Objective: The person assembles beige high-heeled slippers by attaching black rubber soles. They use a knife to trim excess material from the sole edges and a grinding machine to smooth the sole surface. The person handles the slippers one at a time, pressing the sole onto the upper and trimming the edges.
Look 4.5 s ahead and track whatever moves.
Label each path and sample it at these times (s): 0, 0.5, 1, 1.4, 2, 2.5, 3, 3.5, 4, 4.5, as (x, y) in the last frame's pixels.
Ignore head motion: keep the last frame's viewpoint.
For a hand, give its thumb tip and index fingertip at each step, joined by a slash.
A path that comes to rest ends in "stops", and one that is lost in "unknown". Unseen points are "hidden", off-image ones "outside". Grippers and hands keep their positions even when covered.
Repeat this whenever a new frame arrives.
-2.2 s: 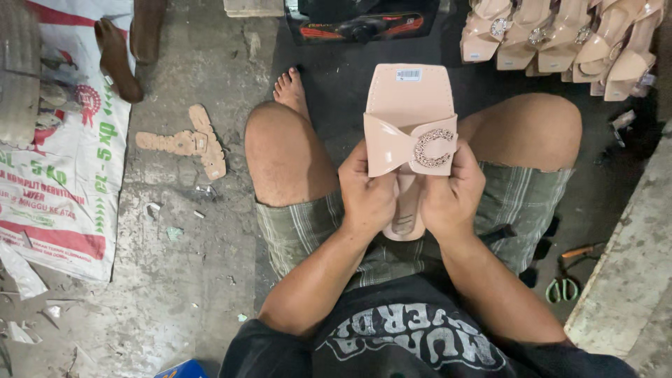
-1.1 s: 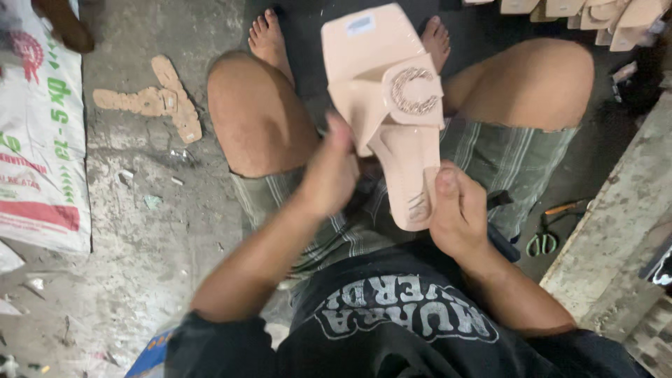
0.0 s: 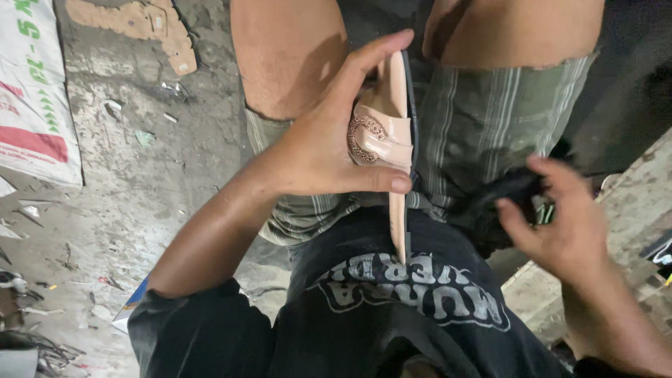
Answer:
beige slipper with C-shaped buckle: (391, 152) (407, 158) (404, 156) (400, 156) (399, 158) (427, 123) (437, 150) (433, 157) (457, 148) (408, 191)
black-handled hammer: (499, 194) (512, 205) (527, 195) (536, 186) (557, 177) outside outside hidden hidden (524, 217)
left hand: (405, 192)/(386, 44) (414, 201)/(416, 48) (409, 203)/(410, 51) (408, 191)/(409, 62) (409, 182)/(415, 70) (435, 146)/(451, 43) (447, 176)/(466, 114) (445, 176)/(460, 136) (466, 215)/(523, 84) (410, 228)/(443, 177)
right hand: (503, 203)/(531, 157) (446, 218)/(445, 203) (447, 215)/(443, 199) (449, 208)/(446, 193) (451, 194)/(452, 180) (479, 167)/(482, 148) (482, 194)/(482, 178) (495, 195)/(495, 178) (513, 214)/(521, 200) (446, 225)/(445, 218)

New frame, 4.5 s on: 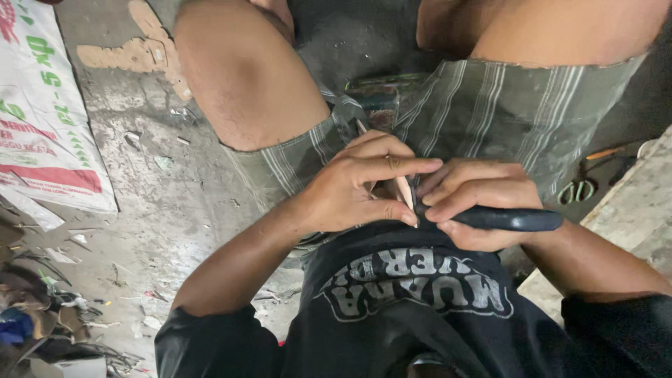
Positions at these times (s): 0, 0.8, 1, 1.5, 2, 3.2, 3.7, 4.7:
beige slipper with C-shaped buckle: (402, 189) (393, 190) (403, 186) (385, 160) (389, 169) (389, 171) (381, 192) (498, 93)
black-handled hammer: (491, 218) (491, 203) (515, 211) (483, 243) (485, 242) (484, 191) (471, 211) (474, 191)
left hand: (409, 226)/(435, 171) (413, 227)/(435, 187) (434, 217)/(439, 146) (403, 227)/(376, 113) (406, 254)/(406, 165) (392, 250)/(373, 138) (382, 233)/(370, 140) (438, 109)/outside
right hand: (445, 220)/(442, 213) (442, 222)/(437, 212) (449, 231)/(446, 189) (424, 252)/(428, 224) (436, 253)/(433, 241) (430, 212)/(428, 197) (420, 229)/(417, 217) (608, 140)/(581, 123)

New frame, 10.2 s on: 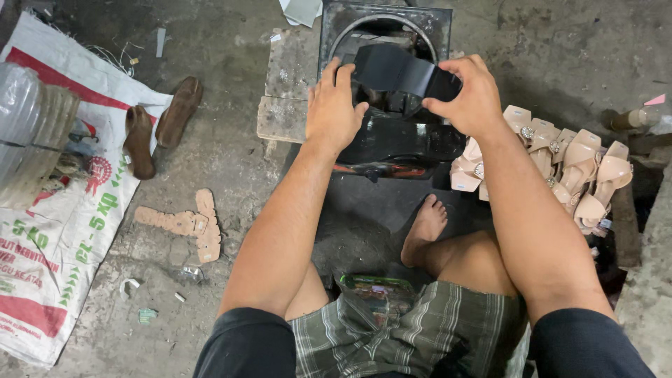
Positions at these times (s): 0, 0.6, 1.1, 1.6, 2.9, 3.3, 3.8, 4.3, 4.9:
black rubber sole: (401, 73) (419, 114) (378, 74) (389, 92) (465, 314) stops
beige slipper with jewel ornament: hidden hidden hidden hidden outside (459, 210) (438, 79) (330, 50) (412, 80)
left hand: (363, 109)/(352, 67) (387, 147)/(381, 122) (352, 104)/(344, 86) (353, 123)/(336, 106) (421, 235)/(424, 175) (465, 195)/(463, 143) (430, 192)/(408, 136) (431, 209)/(416, 167) (433, 208)/(417, 172)
right hand: (425, 102)/(442, 65) (446, 135)/(450, 91) (459, 101)/(485, 51) (614, 241)/(637, 232) outside (499, 280)/(517, 285) (464, 124)/(479, 103) (324, 55)/(332, 36) (426, 97)/(433, 78)

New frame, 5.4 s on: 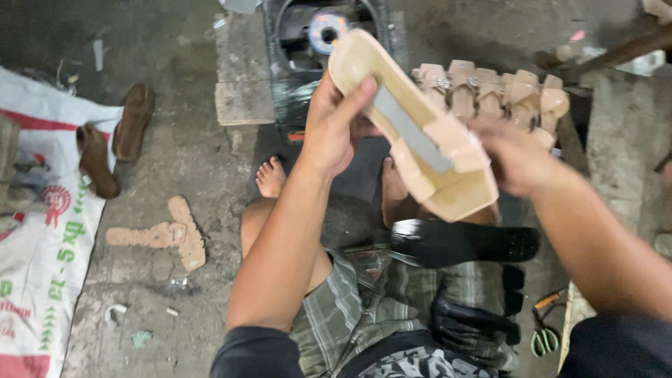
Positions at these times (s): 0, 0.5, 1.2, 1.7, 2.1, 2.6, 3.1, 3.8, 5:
black rubber sole: (464, 243) (464, 243) (464, 243) (446, 282) (431, 316) (426, 312) (423, 314) (407, 314) (445, 283)
beige slipper with jewel ornament: (415, 131) (451, 311) (407, 303) (399, 282) (396, 287) (397, 300) (397, 309) (411, 289) (418, 262)
left hand: (367, 85)/(366, 62) (471, 298)/(464, 275) (416, 285)/(400, 226) (393, 258)/(381, 226) (379, 274)/(393, 238) (385, 287)/(406, 249) (394, 291)/(403, 252) (367, 278)/(367, 252) (427, 326)/(420, 324)
right hand: (478, 133)/(456, 131) (479, 264)/(464, 240) (509, 258)/(519, 235) (586, 291)/(581, 274) (446, 294)/(440, 272) (437, 288)/(436, 266) (435, 290)/(431, 269) (448, 353)/(458, 339) (466, 264)/(475, 245)

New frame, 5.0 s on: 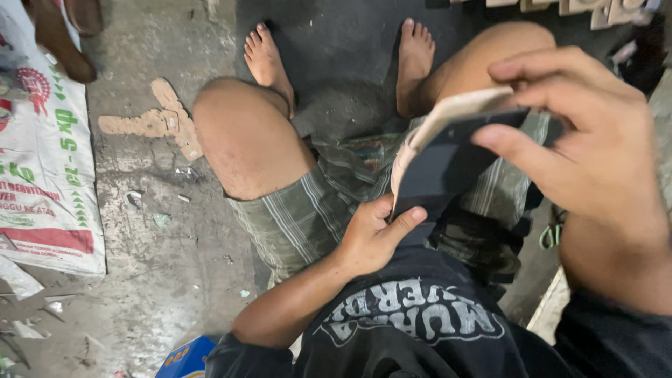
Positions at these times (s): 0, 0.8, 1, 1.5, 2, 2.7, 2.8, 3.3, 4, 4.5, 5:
black rubber sole: (452, 168) (422, 182) (416, 179) (421, 184) (400, 154) (385, 153) (396, 152) (416, 155) (433, 153) (554, 172) (494, 142)
beige slipper with jewel ornament: (420, 142) (419, 151) (419, 146) (426, 158) (391, 184) (393, 171) (405, 168) (427, 167) (441, 165) (643, 183) (509, 174)
left hand: (424, 216)/(418, 214) (398, 175)/(398, 143) (391, 166)/(389, 142) (402, 169)/(394, 158) (312, 159)/(307, 138) (438, 175)/(446, 155) (447, 173)/(449, 155) (445, 173)/(449, 156) (427, 167)/(428, 154) (513, 258)/(502, 230) (434, 241)/(419, 198)
right hand: (480, 139)/(500, 112) (448, 167)/(472, 143) (452, 160)/(469, 153) (461, 159)/(464, 152) (462, 167)/(471, 140) (460, 174)/(468, 154) (466, 174)/(475, 150) (495, 178)/(498, 161) (508, 178)/(488, 159) (612, 358)/(616, 319) (473, 257)/(462, 214)

